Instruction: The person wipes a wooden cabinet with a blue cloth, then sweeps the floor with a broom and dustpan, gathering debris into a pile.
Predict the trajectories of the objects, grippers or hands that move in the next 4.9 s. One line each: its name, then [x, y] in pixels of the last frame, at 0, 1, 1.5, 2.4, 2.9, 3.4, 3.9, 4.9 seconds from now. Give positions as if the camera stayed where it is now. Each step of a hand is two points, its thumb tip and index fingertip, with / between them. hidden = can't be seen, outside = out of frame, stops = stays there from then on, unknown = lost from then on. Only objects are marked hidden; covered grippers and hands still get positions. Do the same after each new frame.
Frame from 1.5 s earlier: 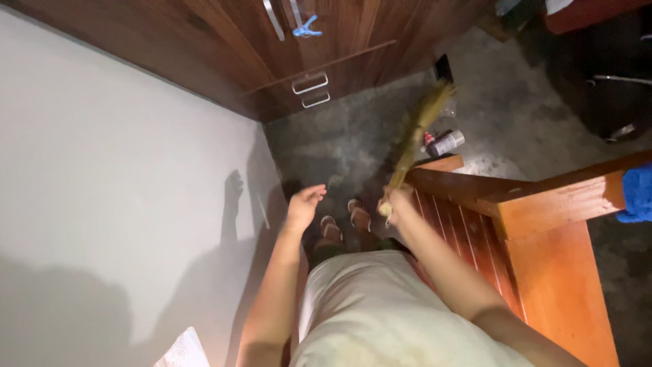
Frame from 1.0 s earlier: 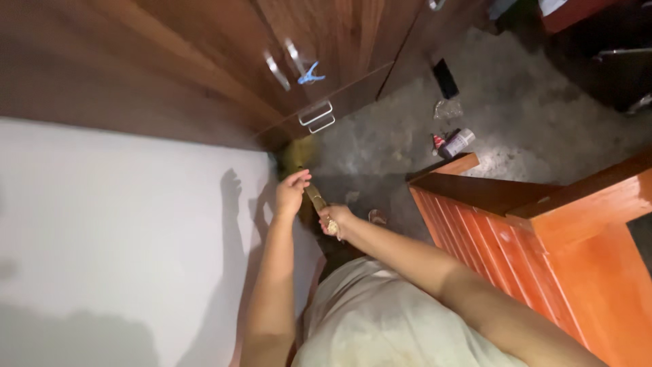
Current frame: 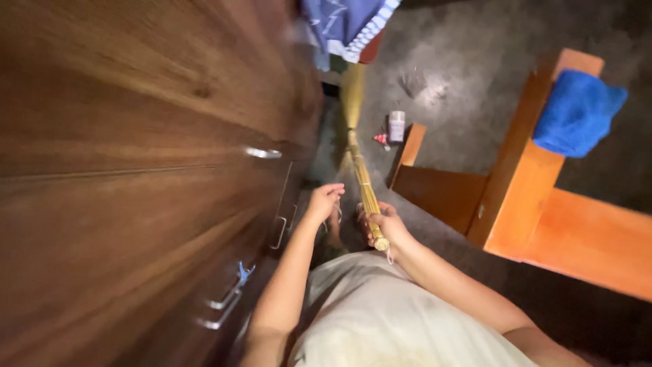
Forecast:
yellow grass broom: [354, 145] [427, 83] [400, 105] [457, 49] outside outside outside outside
white and purple bottle: [396, 126] [438, 79] [464, 73] [464, 73] [464, 73] [464, 73] outside [615, 17]
left hand: [338, 190]/[343, 184] [343, 175]/[349, 171] [362, 141]/[370, 137] [398, 88]/[404, 85] outside outside outside outside
right hand: [370, 219]/[373, 207] [404, 129]/[418, 123] [371, 186]/[386, 179] [420, 95]/[434, 92] [414, 15]/[412, 17] [465, 9]/[462, 13] [573, 15]/[579, 12] [525, 9]/[523, 14]

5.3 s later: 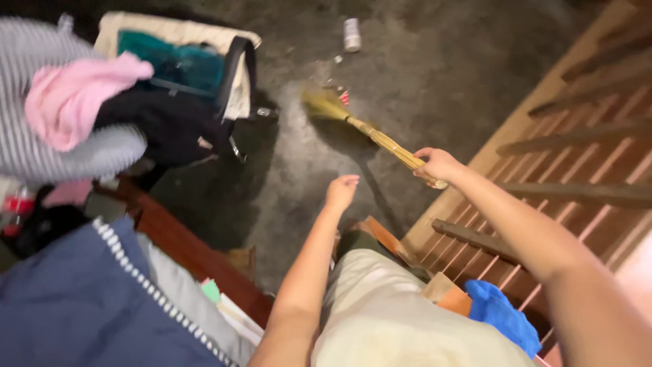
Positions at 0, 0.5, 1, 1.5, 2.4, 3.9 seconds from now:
yellow grass broom: [362, 125] [466, 146] [364, 77] outside [506, 49] outside
white and purple bottle: [351, 35] [351, 35] [351, 35] outside outside outside
clear plastic wrapper: [311, 162] [311, 162] [311, 162] outside [289, 25] [289, 25]
left hand: [354, 182]/[357, 177] [403, 145]/[410, 141] [309, 88]/[314, 88] [304, 69]/[311, 67] [386, 6]/[391, 4] outside
right hand: [415, 176]/[413, 161] [463, 221]/[467, 216] [349, 95]/[353, 96] [331, 31]/[329, 33] [491, 69]/[495, 71] outside

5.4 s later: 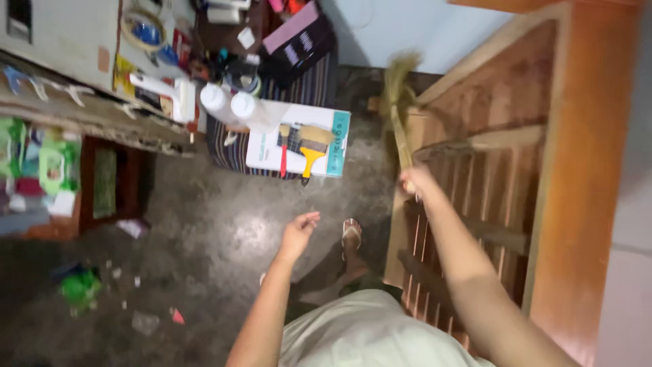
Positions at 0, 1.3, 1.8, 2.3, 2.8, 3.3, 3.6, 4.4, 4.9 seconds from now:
yellow grass broom: [397, 120] [185, 229] [91, 265] [77, 237] [30, 331] outside outside outside outside
white and purple bottle: [132, 227] [132, 227] [132, 227] [132, 227] outside [101, 232] stops
bright green wrapper: [79, 285] [79, 285] [79, 285] [79, 285] [79, 285] [79, 285] [79, 285] [79, 285] outside
left hand: [312, 223]/[316, 215] [163, 335]/[165, 326] [136, 355]/[137, 345] [89, 352]/[89, 342] outside outside outside outside outside
right hand: [398, 176]/[398, 163] [199, 248]/[201, 248] [153, 268]/[142, 255] [110, 253]/[111, 249] [61, 335]/[60, 334] outside outside outside outside

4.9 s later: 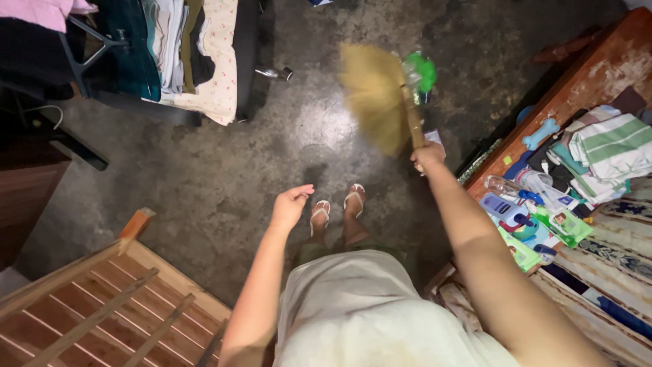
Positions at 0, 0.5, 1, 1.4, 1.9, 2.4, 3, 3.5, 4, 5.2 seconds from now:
yellow grass broom: [404, 97] [363, 125] [191, 209] [95, 218] [173, 155] [232, 139] [241, 71] [197, 31] [190, 99] [89, 163]
office chair piled with clothes: [153, 51] [153, 51] [153, 51] [153, 51] [153, 51] [153, 51] [148, 30] [141, 76] [147, 153] [146, 258]
bright green wrapper: [422, 72] [430, 22] stops
left hand: [304, 195]/[310, 186] [283, 207]/[287, 199] [176, 256]/[182, 245] [121, 263]/[125, 252] [111, 224]/[119, 218] [110, 170]/[122, 163] [168, 121]/[155, 94] [174, 140]/[160, 123] [187, 202]/[172, 191] [153, 185]/[126, 166]
right hand: [413, 157]/[415, 144] [405, 198]/[409, 179] [244, 250]/[245, 234] [143, 239]/[147, 237] [200, 177]/[200, 178] [213, 189]/[225, 172] [228, 157]/[234, 149] [232, 113]/[233, 102] [229, 158]/[229, 147] [168, 177]/[161, 165]

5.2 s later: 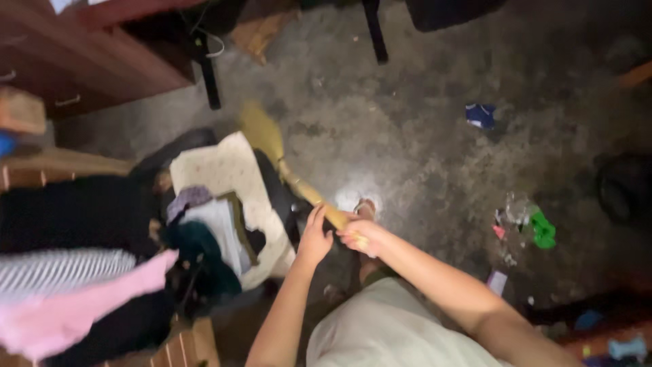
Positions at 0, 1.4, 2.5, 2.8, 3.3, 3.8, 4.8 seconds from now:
yellow grass broom: [288, 175] [411, 81] [362, 16] [353, 18] [418, 47] [513, 101] [402, 5]
left hand: [332, 233]/[326, 204] [365, 116]/[376, 108] [289, 48]/[298, 46] [318, 30]/[328, 27] [334, 66]/[345, 63] [409, 80]/[421, 81] outside
right hand: [347, 235]/[338, 215] [419, 148]/[419, 138] [365, 38]/[363, 39] [333, 63]/[335, 62] [412, 74]/[410, 75] [473, 150]/[483, 147] outside

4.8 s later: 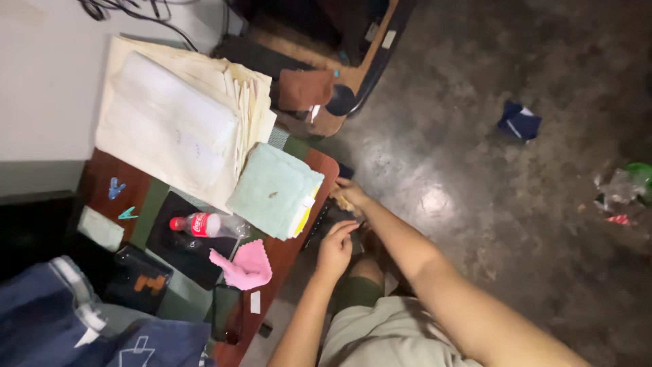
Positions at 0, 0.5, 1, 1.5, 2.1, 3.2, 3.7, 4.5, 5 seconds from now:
yellow grass broom: [344, 202] [375, 161] [471, 145] [490, 88] outside [618, 115] outside outside outside
crumpled navy wrapper with white edge: [520, 121] [520, 121] [520, 121] [520, 121] [619, 176] [589, 180] stops
left hand: [346, 237]/[355, 225] [358, 242]/[370, 233] [387, 239]/[405, 233] [439, 191]/[449, 184] [595, 157]/[615, 154] [488, 95]/[507, 87] [531, 3]/outside outside outside
right hand: [332, 192]/[328, 179] [407, 222]/[415, 206] [480, 269]/[484, 248] [481, 130]/[478, 132] outside [616, 243]/[615, 223] [543, 36]/[541, 36] outside outside

